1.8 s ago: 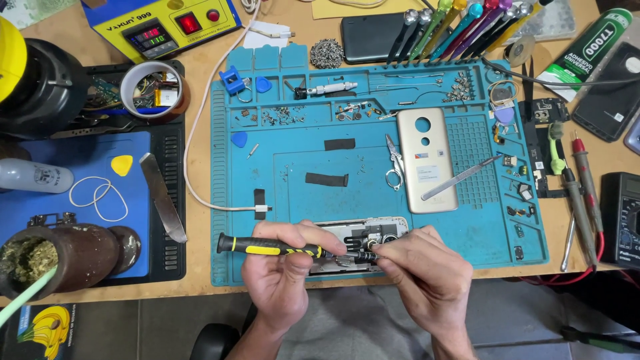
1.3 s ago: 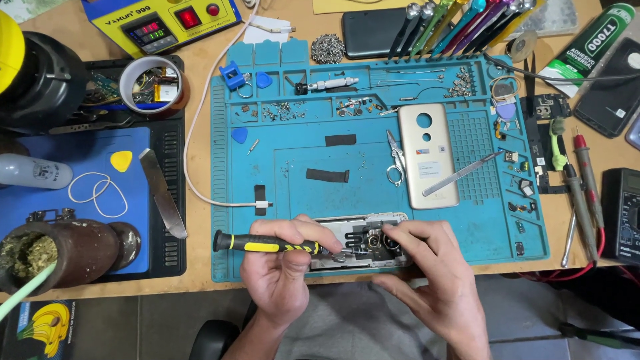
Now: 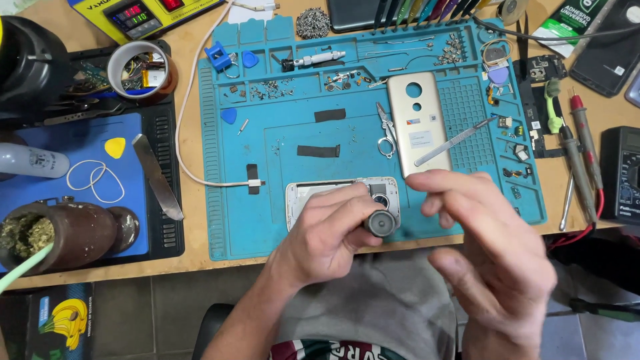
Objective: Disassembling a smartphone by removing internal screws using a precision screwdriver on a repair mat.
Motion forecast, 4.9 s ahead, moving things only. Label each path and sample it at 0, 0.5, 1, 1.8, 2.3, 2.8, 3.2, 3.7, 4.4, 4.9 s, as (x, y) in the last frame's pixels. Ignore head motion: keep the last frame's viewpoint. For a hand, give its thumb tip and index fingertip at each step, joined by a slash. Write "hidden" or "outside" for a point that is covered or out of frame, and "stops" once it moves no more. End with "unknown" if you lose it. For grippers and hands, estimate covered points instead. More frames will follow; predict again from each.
black and yellow precision screwdriver: (378, 222) hidden hidden hidden hidden hidden hidden hidden (459, 243) (485, 249)
left hand: (377, 233)/(381, 219) (357, 240)/(356, 226) (342, 235)/(355, 239) (349, 233)/(363, 234) (352, 238)/(358, 238) (354, 234)/(357, 234) (351, 236)/(357, 236) (351, 237)/(355, 238) (358, 236)/(366, 232) (372, 232)/(361, 236)
right hand: (439, 262)/(446, 197) (369, 247)/(366, 214) (413, 245)/(351, 221) (369, 237)/(353, 209) (368, 232)/(373, 196) (358, 224)/(371, 201) (356, 220)/(372, 198) (351, 244)/(362, 209) (434, 250)/(488, 225) (453, 249)/(520, 223)

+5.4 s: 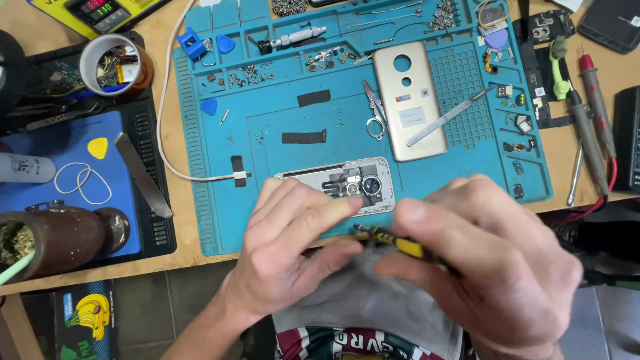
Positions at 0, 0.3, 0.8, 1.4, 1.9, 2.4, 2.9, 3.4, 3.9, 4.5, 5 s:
black and yellow precision screwdriver: (410, 247) (278, 234) (299, 223) (369, 213) (351, 223) (267, 213) (174, 203) (244, 198) (197, 173) (191, 185) (296, 193)
opened white smartphone: (335, 188) (335, 188) (331, 186) (320, 173) (320, 173) (320, 173) (320, 173) (324, 193) (330, 195) (327, 195) (334, 187)
left hand: (358, 251)/(356, 201) (321, 238)/(316, 224) (333, 219)/(330, 209) (342, 208)/(346, 216) (317, 216)/(337, 231) (338, 218)/(368, 211) (190, 216)/(198, 191) (253, 203)/(247, 191) (205, 176)/(198, 162) (185, 189)/(194, 179) (276, 188)/(292, 184)
right hand: (374, 265)/(412, 207) (360, 257)/(371, 171) (366, 223)/(365, 207) (340, 215)/(358, 209) (320, 225)/(324, 220) (351, 239)/(335, 226) (407, 206)/(419, 160) (366, 203)/(366, 176) (373, 199)/(370, 171) (366, 200)/(365, 171) (382, 201)/(379, 199)

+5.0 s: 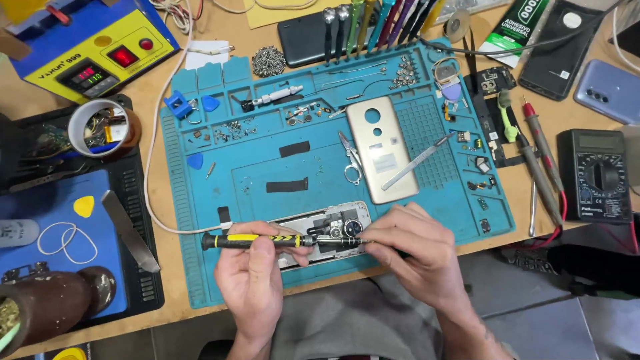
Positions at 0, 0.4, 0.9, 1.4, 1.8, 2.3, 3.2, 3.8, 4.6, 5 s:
black and yellow precision screwdriver: (282, 241) (281, 243) (279, 250) (286, 292) (322, 291) (326, 280) (335, 261) (256, 321) (165, 233) (148, 250)
opened white smartphone: (320, 230) (320, 230) (320, 230) (316, 231) (318, 229) (311, 236) (311, 236) (311, 236) (310, 238) (309, 240)
left hand: (263, 238)/(277, 232) (266, 241)/(277, 236) (268, 251)/(279, 244) (302, 293)/(296, 278) (345, 290)/(336, 272) (379, 298)/(382, 238) (382, 288)/(380, 239) (288, 342)/(314, 307) (175, 221)/(184, 215) (141, 254)/(157, 243)
right hand: (363, 244)/(361, 241) (363, 240)/(361, 240) (358, 242)/(357, 239) (368, 230)/(357, 214) (368, 229)/(357, 218) (351, 272)/(337, 261) (361, 254)/(343, 246) (395, 315)/(435, 217) (360, 229)/(354, 202) (362, 228)/(354, 208)

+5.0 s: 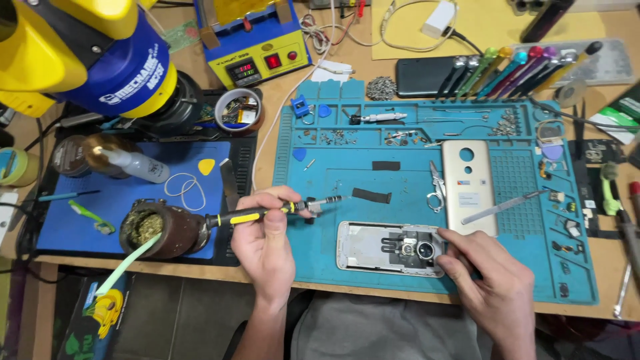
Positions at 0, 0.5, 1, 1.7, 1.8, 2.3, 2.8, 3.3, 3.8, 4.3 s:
black and yellow precision screwdriver: (275, 211) (351, 235) (355, 234) (356, 237) (356, 237) (388, 261) (408, 258) (475, 284) hidden hidden
left hand: (274, 211)/(278, 208) (349, 236)/(354, 232) (351, 233)/(358, 231) (360, 239)/(363, 235) (361, 239)/(364, 236) (409, 267)/(406, 259) (432, 266)/(427, 259) (467, 271)/(476, 273) (459, 275)/(478, 274) (485, 274)/(479, 281)
right hand: (442, 253)/(439, 232) (423, 247)/(425, 252) (431, 247)/(434, 253) (434, 242)/(436, 250) (433, 242)/(436, 251) (481, 257)/(483, 243) (482, 254)/(483, 242) (533, 339)/(502, 285) (468, 277)/(437, 254) (506, 276)/(466, 254)

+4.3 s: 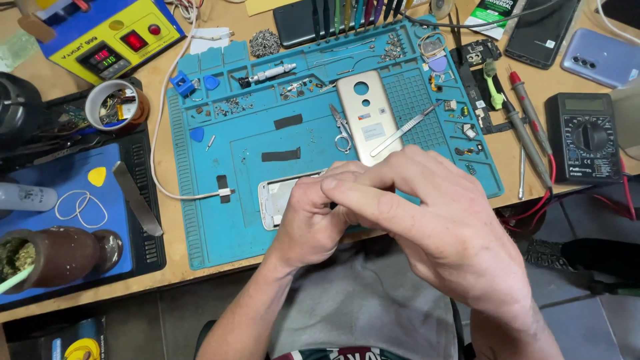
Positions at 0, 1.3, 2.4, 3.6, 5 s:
black and yellow precision screwdriver: hidden (210, 198) (263, 194) (258, 204) hidden
left hand: (367, 202)/(376, 211) (221, 207)/(232, 191) (270, 198)/(276, 190) (269, 207)/(277, 199) (369, 189)/(377, 178)
right hand: (379, 196)/(330, 186) (337, 226)/(335, 164) (347, 214)/(348, 207) (344, 221)/(346, 170) (343, 191)/(341, 174)

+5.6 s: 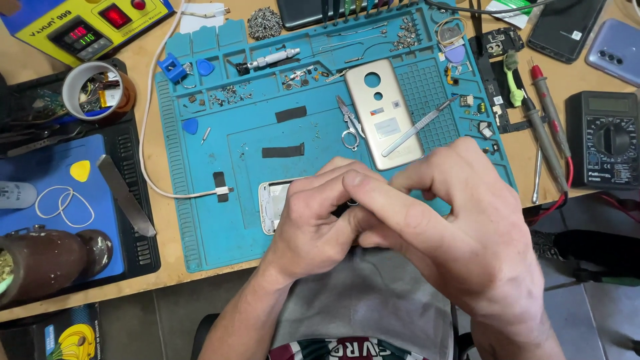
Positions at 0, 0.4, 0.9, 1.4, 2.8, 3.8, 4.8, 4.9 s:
black and yellow precision screwdriver: hidden (348, 208) hidden hidden (297, 194) (275, 201) (179, 216) (180, 218)
opened white smartphone: (288, 195) (288, 195) (288, 195) (288, 195) (318, 198) (317, 197) (312, 200) (311, 201)
left hand: (379, 202)/(385, 196) (378, 201)/(370, 203) (387, 216)/(377, 219) (371, 205)/(365, 227) (320, 196)/(329, 197) (302, 207)/(309, 204) (189, 214)/(210, 207) (190, 215)/(210, 210)
right hand: (364, 210)/(352, 179) (355, 220)/(354, 175) (396, 202)/(355, 192) (380, 216)/(340, 198) (352, 219)/(360, 184) (356, 218)/(362, 203) (344, 203)/(349, 192) (346, 204)/(350, 195)

